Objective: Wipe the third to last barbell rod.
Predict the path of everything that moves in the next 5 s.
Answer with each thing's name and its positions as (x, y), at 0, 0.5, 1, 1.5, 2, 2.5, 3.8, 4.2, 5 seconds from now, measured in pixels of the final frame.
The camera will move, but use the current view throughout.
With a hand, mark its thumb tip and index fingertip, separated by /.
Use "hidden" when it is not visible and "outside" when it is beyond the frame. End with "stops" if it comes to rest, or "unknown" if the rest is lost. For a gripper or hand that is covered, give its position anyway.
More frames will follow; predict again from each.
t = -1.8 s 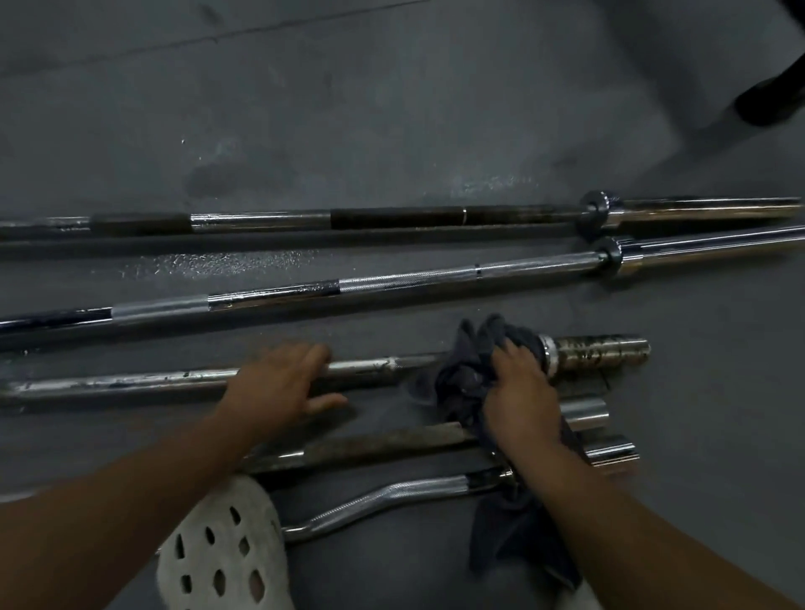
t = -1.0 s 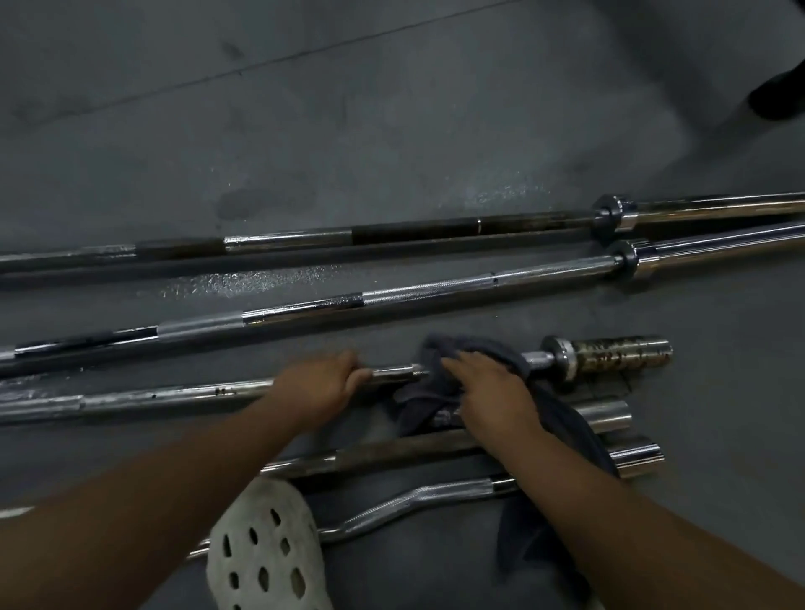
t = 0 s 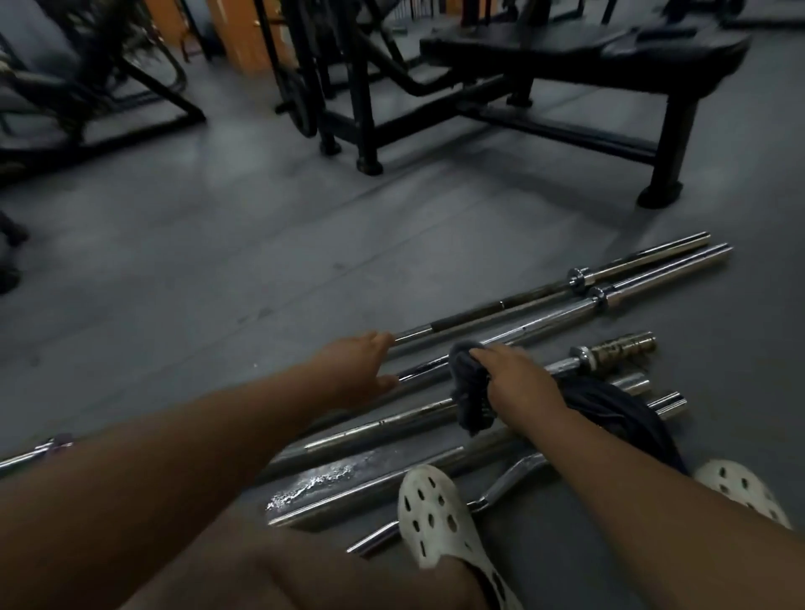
dark gray cloth: (579, 402) (430, 388) (541, 406) (538, 412) (531, 409) (538, 413) (525, 418) stops
short straight chrome barbell with black markings: (409, 416) (409, 416) (409, 416) (393, 430) (396, 442) (395, 435) (418, 430) (416, 425) (409, 437)
left hand: (399, 376)/(393, 336) (362, 466)/(356, 426) (372, 427)/(365, 396) (372, 443)/(372, 420) (388, 439)/(380, 434) (390, 435)/(373, 430) (391, 432)/(393, 425) (397, 422)/(388, 426) (399, 438)/(393, 436)
right hand: (496, 383)/(472, 358) (457, 380)/(427, 351) (471, 396)/(448, 369) (466, 396)/(475, 373) (455, 406)/(449, 395) (472, 404)/(467, 390) (418, 431)/(407, 415) (424, 420)/(421, 404) (416, 431)/(406, 413)

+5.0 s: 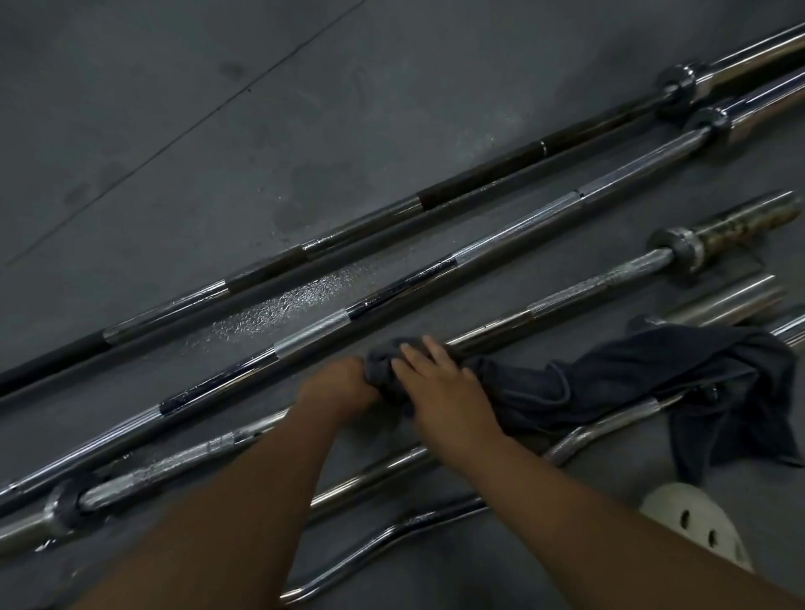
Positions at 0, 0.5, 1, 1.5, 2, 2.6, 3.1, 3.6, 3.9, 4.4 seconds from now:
dark gray cloth: (604, 377) (614, 374) (599, 372) (584, 378) (603, 372) (588, 380) (602, 379) (625, 365) (607, 370) (612, 371)
short straight chrome barbell with black markings: (396, 369) (401, 366) (408, 357) (410, 350) (407, 355) (402, 372) (401, 379) (405, 367) (401, 365) (405, 380)
left hand: (386, 392)/(376, 383) (393, 386)/(378, 371) (389, 378)/(371, 376) (382, 369)/(371, 367) (383, 356)/(367, 363) (381, 353)/(376, 382) (387, 403)/(377, 384) (387, 389)/(374, 368) (386, 376)/(377, 373) (393, 413)/(376, 389)
right hand: (415, 396)/(395, 364) (467, 362)/(442, 329) (482, 356)/(466, 317) (429, 387)/(403, 361) (470, 350)/(451, 320) (426, 415)/(405, 376) (453, 379)/(431, 342) (502, 342)/(499, 316) (463, 368)/(442, 331) (465, 371)/(452, 331)

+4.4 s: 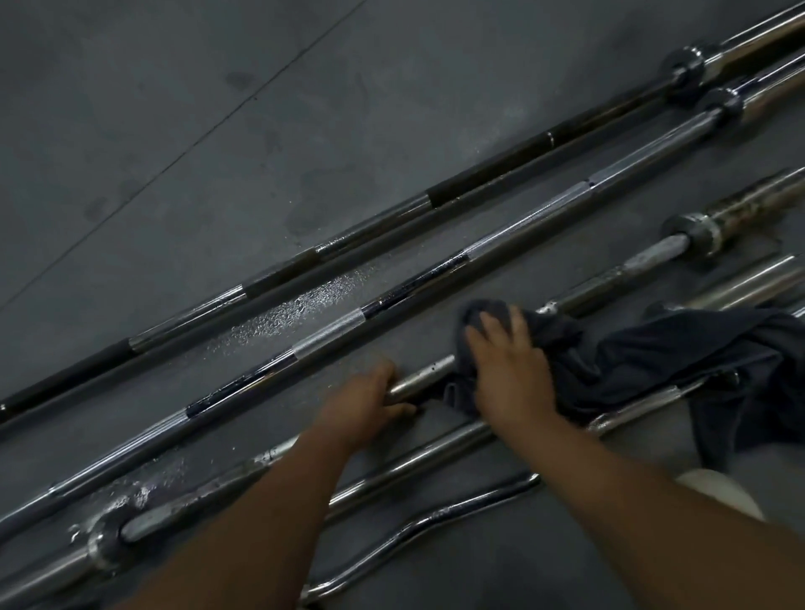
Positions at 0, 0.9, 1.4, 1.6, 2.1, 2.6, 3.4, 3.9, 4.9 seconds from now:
dark gray cloth: (629, 358) (610, 364) (635, 357) (612, 364) (620, 355) (616, 364) (619, 363) (606, 365) (609, 365)
left hand: (411, 408)/(393, 386) (400, 405)/(389, 375) (403, 399)/(380, 380) (400, 390)/(395, 381) (401, 383)/(390, 391) (404, 413)/(386, 381) (402, 385)/(393, 384) (408, 397)/(397, 381) (402, 375)/(388, 388)
right hand: (480, 365)/(466, 326) (461, 387)/(427, 347) (510, 359)/(493, 312) (454, 399)/(411, 358) (515, 353)/(492, 300) (470, 402)/(445, 340) (473, 347)/(459, 334) (413, 413)/(407, 373) (486, 338)/(484, 321)

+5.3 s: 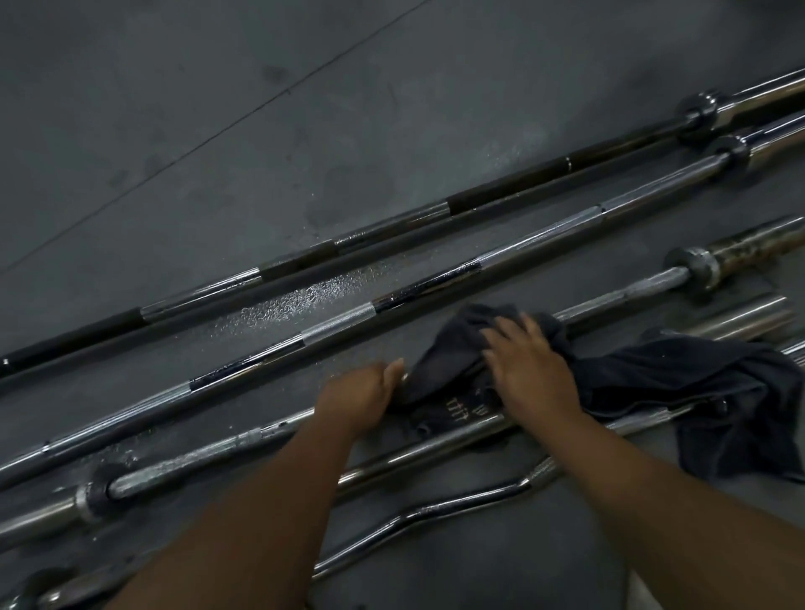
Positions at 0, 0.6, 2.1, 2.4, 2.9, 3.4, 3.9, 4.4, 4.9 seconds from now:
dark gray cloth: (610, 377) (608, 382) (615, 378) (621, 376) (607, 378) (621, 376) (628, 376) (617, 380) (610, 382)
short straight chrome barbell with black markings: (413, 374) (415, 383) (409, 392) (411, 391) (402, 391) (410, 387) (408, 392) (405, 398) (412, 388)
left hand: (401, 366)/(386, 381) (405, 389)/(393, 405) (393, 368)/(386, 381) (397, 374)/(384, 391) (392, 371)/(387, 391) (396, 366)/(387, 387) (415, 392)/(392, 402) (405, 374)/(393, 382) (400, 368)/(401, 389)
right hand: (489, 350)/(483, 336) (418, 393)/(416, 375) (451, 398)/(425, 370) (521, 361)/(505, 327) (442, 416)/(413, 391) (500, 375)/(472, 335) (500, 374)/(484, 342) (457, 425)/(435, 374) (471, 406)/(428, 369)

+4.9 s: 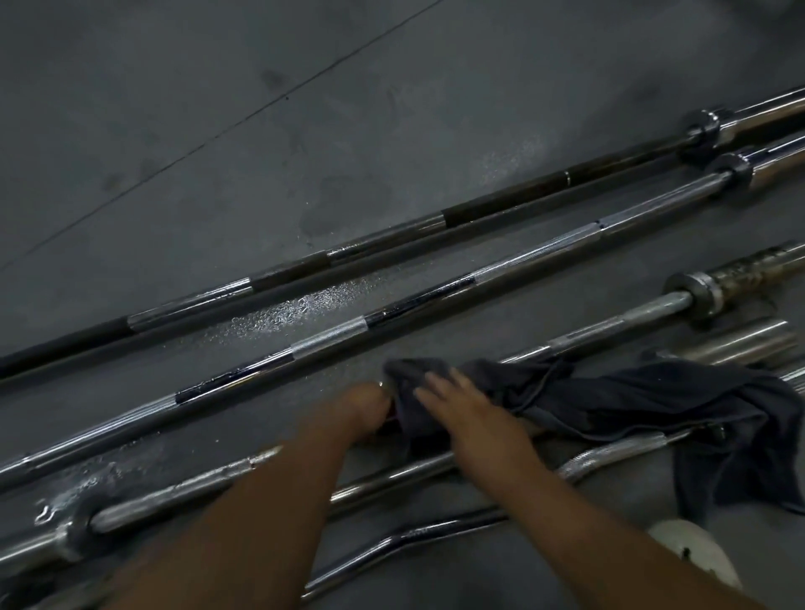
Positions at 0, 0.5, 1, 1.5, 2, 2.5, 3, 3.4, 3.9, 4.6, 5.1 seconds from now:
dark gray cloth: (604, 405) (611, 399) (600, 403) (600, 404) (641, 443) outside outside outside (375, 525) (414, 504) (403, 521)
left hand: (390, 383)/(391, 404) (393, 389)/(379, 407) (384, 395)/(379, 403) (381, 387)/(378, 403) (361, 404)/(350, 406) (265, 584)/(259, 533) outside outside (206, 514)/(210, 477) (247, 477)/(233, 459) (251, 466)/(242, 447)
right hand: (461, 425)/(418, 385) (501, 394)/(488, 342) (444, 431)/(409, 393) (439, 427)/(405, 395) (444, 474)/(420, 493) outside/(366, 576) outside outside/(269, 570) (368, 451)/(364, 395) (322, 457)/(319, 422) (281, 501)/(246, 459)

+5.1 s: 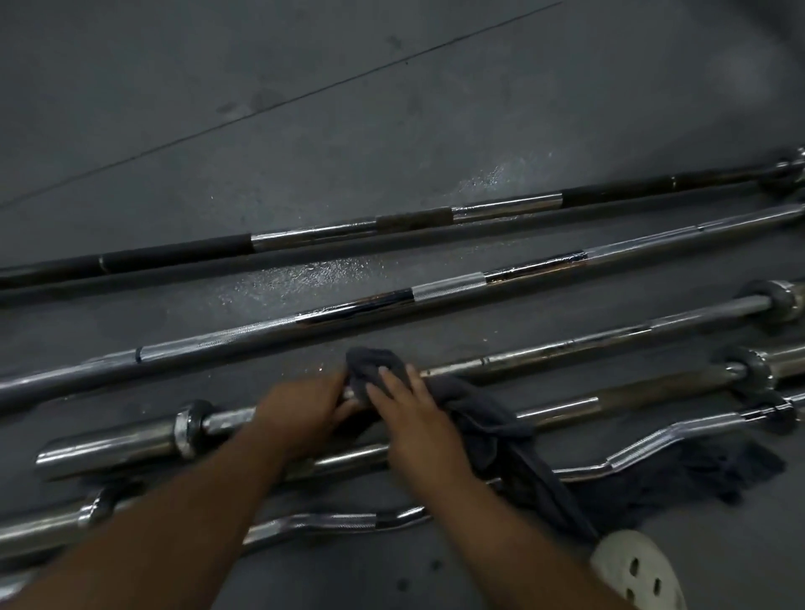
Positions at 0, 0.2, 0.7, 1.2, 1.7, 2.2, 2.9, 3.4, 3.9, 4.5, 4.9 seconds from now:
dark gray cloth: (528, 459) (547, 432) (527, 458) (530, 455) (565, 426) (533, 457) (554, 423) (530, 461) (529, 465) (544, 434) (549, 427)
left hand: (364, 398)/(346, 382) (373, 413)/(347, 387) (361, 393)/(340, 397) (367, 399)/(349, 391) (370, 405)/(347, 395) (360, 392)/(345, 392) (362, 393)/(346, 397) (366, 416)/(349, 390) (362, 401)/(352, 387) (370, 387)/(345, 398) (364, 403)/(349, 391)
right hand: (400, 431)/(366, 389) (474, 400)/(468, 352) (403, 434)/(377, 391) (436, 420)/(407, 374) (493, 392)/(494, 345) (418, 421)/(399, 372) (483, 384)/(480, 348) (404, 430)/(392, 381) (417, 420)/(393, 378) (464, 393)/(459, 362) (476, 387)/(468, 360)

